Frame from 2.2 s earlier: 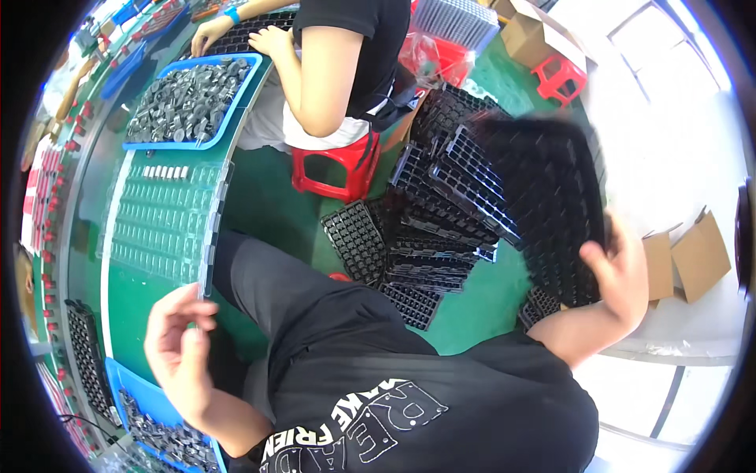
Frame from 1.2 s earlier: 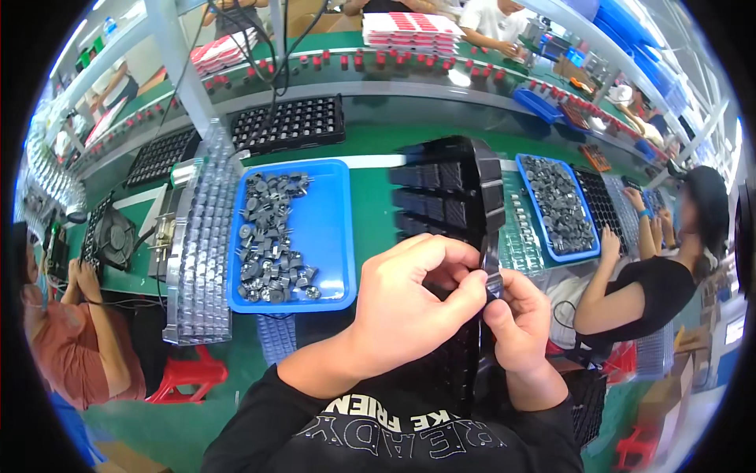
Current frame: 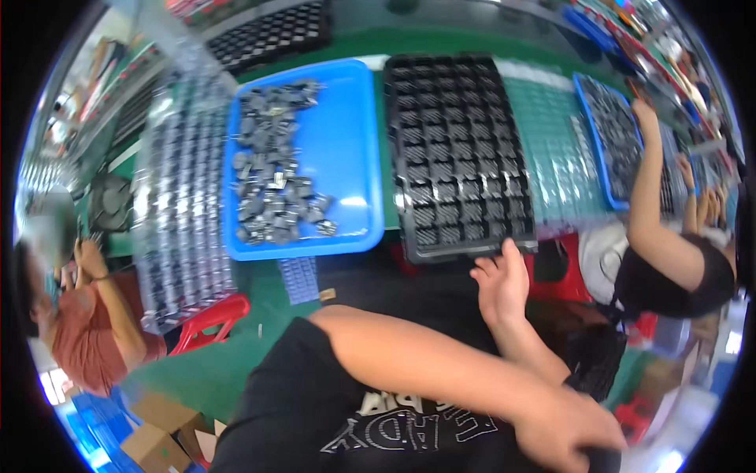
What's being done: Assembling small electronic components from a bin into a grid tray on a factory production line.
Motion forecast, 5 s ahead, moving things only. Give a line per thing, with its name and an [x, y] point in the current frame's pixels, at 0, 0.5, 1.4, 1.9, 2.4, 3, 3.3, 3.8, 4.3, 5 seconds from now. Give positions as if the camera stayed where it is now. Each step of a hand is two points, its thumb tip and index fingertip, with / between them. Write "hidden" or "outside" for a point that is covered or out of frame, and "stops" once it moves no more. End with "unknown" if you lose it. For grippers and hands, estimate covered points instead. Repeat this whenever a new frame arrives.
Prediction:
black plastic grid tray: [458, 154] [454, 152] [441, 138] [454, 143] [446, 137] stops
gray round pronged component: hidden hidden hidden hidden hidden hidden [285, 124] [284, 143] [375, 187] [384, 199]
small silver cylindrical part: hidden hidden hidden hidden hidden hidden hidden [467, 193] [392, 188] [399, 202]
left hand: [560, 468]/[586, 448] outside [407, 281]/[413, 246] [417, 268]/[435, 234] [411, 265]/[424, 226] [292, 142]/[280, 117] [297, 132]/[282, 112] [310, 140]/[302, 120] [366, 191]/[383, 161] [371, 201]/[392, 178]
right hand: [511, 242]/[500, 244] [477, 306]/[484, 292] [462, 264]/[463, 234] [533, 248]/[535, 209] [584, 190]/[595, 187] [589, 195]/[589, 188] [594, 193]/[595, 187] [473, 197]/[475, 180] [397, 204]/[398, 177] [391, 215]/[398, 183]

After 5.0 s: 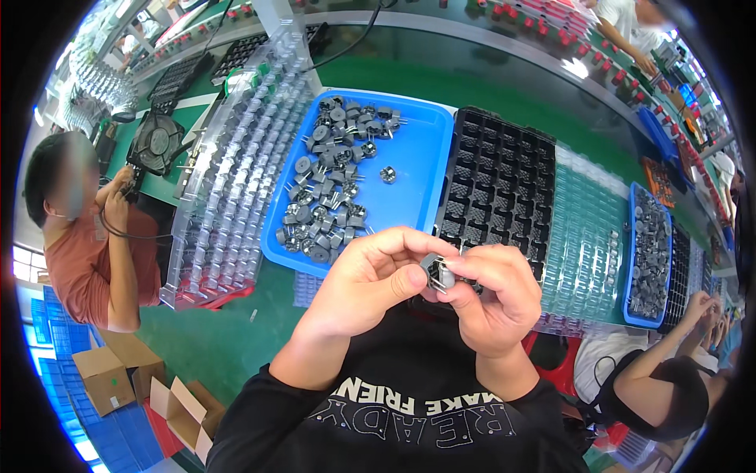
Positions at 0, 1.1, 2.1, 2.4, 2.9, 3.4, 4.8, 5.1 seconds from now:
gray round pronged component: [436, 271] [526, 300] [522, 308] stops
gray round pronged component: hidden hidden [331, 213] [335, 229] [350, 230] [378, 221] [434, 271] [431, 277]
small silver cylindrical part: hidden hidden hidden [608, 280] hidden hidden [453, 275] [452, 279]
left hand: [425, 271]/[445, 247] [379, 235]/[381, 196] [360, 221]/[368, 189] [360, 237]/[356, 198] [369, 234]/[374, 211] [379, 229]/[386, 206] [434, 284]/[445, 248] [436, 289]/[444, 255]
right hand: [435, 284]/[452, 259] [535, 311]/[540, 309] [588, 280]/[597, 277] [601, 280]/[611, 282] [609, 285]/[610, 284] [609, 285]/[612, 280] [440, 291]/[465, 268] [442, 295]/[462, 270]

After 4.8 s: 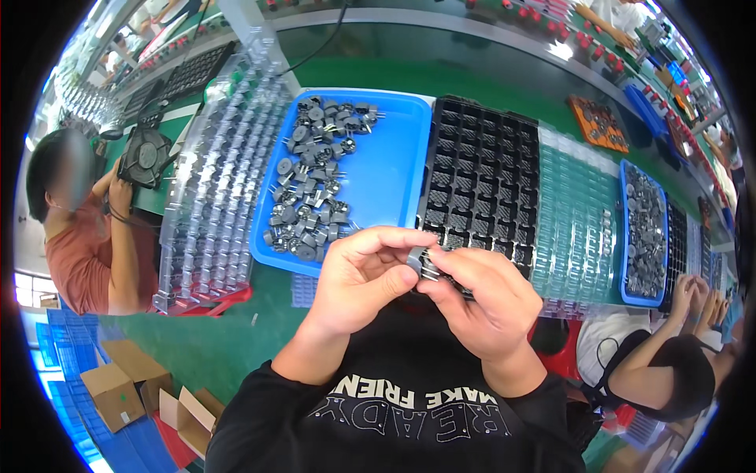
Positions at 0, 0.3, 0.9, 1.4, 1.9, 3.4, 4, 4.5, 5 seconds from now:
orange fixture board: [599, 124] [599, 124] [599, 124] [599, 124] [599, 124] [599, 124] [525, 76] [509, 55] [400, 145]
gray round pronged component: [421, 261] [421, 266] [426, 281] [432, 284] [444, 300] [495, 283] stops
small silver cylindrical part: [431, 263] [431, 267] [439, 280] [446, 284] [456, 298] hidden hidden hidden hidden
left hand: [412, 273]/[422, 237] [415, 277]/[423, 243] [423, 291]/[431, 256] [432, 293]/[436, 256] [447, 311]/[446, 277] unknown
right hand: [420, 280]/[442, 254] [423, 284]/[440, 257] [428, 293]/[442, 265] [434, 294]/[447, 266] [445, 313]/[462, 292] [568, 124]/[562, 122] [551, 106]/[550, 100] [544, 78]/[539, 73] [478, 126]/[476, 110]

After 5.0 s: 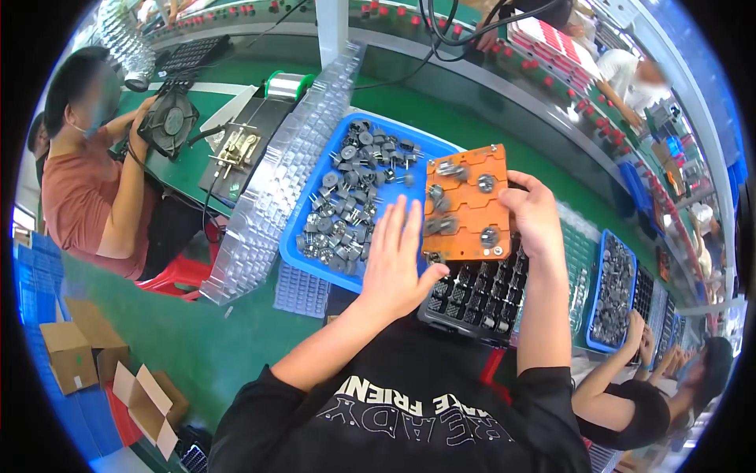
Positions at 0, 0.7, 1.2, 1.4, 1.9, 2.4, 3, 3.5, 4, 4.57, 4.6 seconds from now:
orange fixture board: [467, 205] [473, 190] [555, 128] [550, 110] [528, 87] [546, 97] stops
gray round pronged component: hidden hidden hidden hidden hidden hidden hidden hidden [390, 235] [453, 254] [452, 256]
left hand: [445, 266]/[411, 205] [431, 258]/[451, 241] [404, 266]/[409, 236] [401, 269]/[406, 243] [407, 286]/[414, 260] [397, 280]/[402, 253] [385, 251]/[385, 246] [377, 233]/[376, 232] [388, 229]/[398, 218] [456, 258]/[464, 233] [456, 261]/[463, 233]
right hand: [506, 193]/[504, 177] [508, 185]/[521, 160] [579, 144]/[573, 138] [572, 123]/[570, 122] [542, 93]/[541, 89] [576, 91]/[566, 86] [571, 325]/[575, 321] [577, 301]/[581, 304] [575, 310]/[581, 303] [519, 287]/[525, 268] [507, 286]/[514, 267]

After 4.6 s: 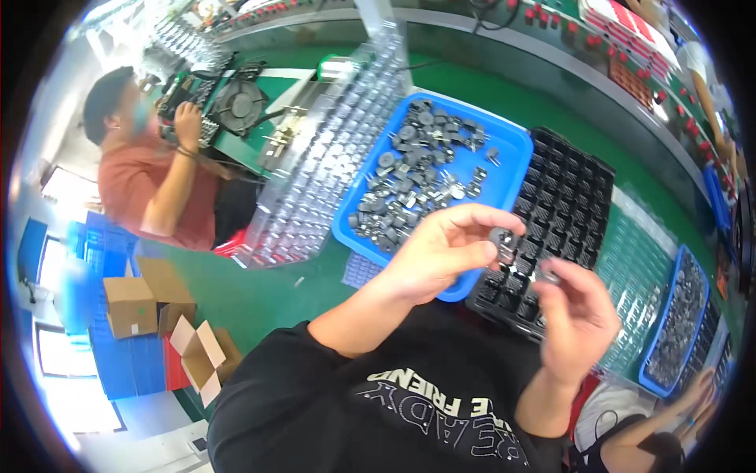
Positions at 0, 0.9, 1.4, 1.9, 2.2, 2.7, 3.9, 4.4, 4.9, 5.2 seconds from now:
gray round pronged component: [502, 244] [495, 260] [502, 266] [492, 274] [491, 282] [512, 286] [606, 175] stops
gray round pronged component: hidden hidden hidden hidden hidden hidden hidden [455, 164] [458, 198] [452, 200]
small silver cylindrical part: [547, 272] [502, 267] [506, 273] [490, 283] [488, 291] [512, 295] hidden hidden hidden hidden
left hand: [495, 247]/[513, 217] [482, 274]/[497, 244] [488, 279]/[502, 246] [478, 293]/[488, 261] [474, 296]/[482, 268] [498, 300]/[505, 270] [485, 157]/[492, 145] [452, 170]/[457, 157] [449, 195]/[456, 185] [435, 193]/[449, 182]
right hand: [558, 287]/[570, 266] [488, 277]/[514, 254] [493, 285]/[516, 266] [483, 295]/[502, 275] [481, 300]/[499, 280] [497, 303]/[519, 287] [655, 284]/[662, 289] [654, 283]/[659, 286] [659, 291]/[660, 290] [653, 292]/[656, 284]

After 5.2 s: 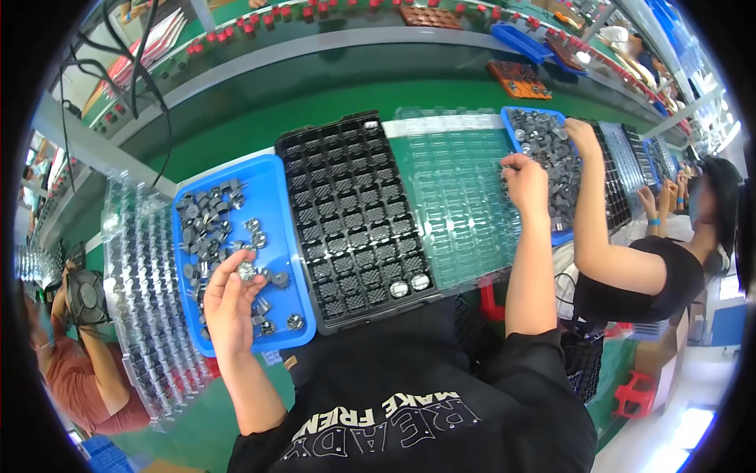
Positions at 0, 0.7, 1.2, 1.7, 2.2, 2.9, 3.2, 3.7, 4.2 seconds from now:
gray round pronged component: [247, 271] [285, 285] [296, 312] [314, 292] [379, 134] stops
gray round pronged component: hidden hidden hidden hidden hidden [246, 242] [246, 250] [260, 260] [311, 263]
small silver cylindrical part: hidden [396, 215] [328, 304] [328, 291] hidden hidden hidden hidden hidden
small silver cylindrical part: hidden hidden hidden hidden hidden hidden hidden [479, 177] [358, 260]
left hand: [235, 274]/[241, 254] [303, 295]/[297, 252] [299, 299]/[329, 283] [322, 301]/[322, 272] [264, 238]/[257, 216] [254, 252]/[249, 231] [256, 258]/[250, 231] [258, 264]/[270, 244] [304, 270]/[312, 236]
right hand: [509, 170]/[507, 162] [407, 207]/[397, 194] [326, 325]/[325, 296] [336, 298]/[339, 285] [389, 137]/[390, 134] [510, 169]/[512, 168] [516, 179]/[516, 174] [486, 158]/[479, 156] [357, 260]/[352, 242]

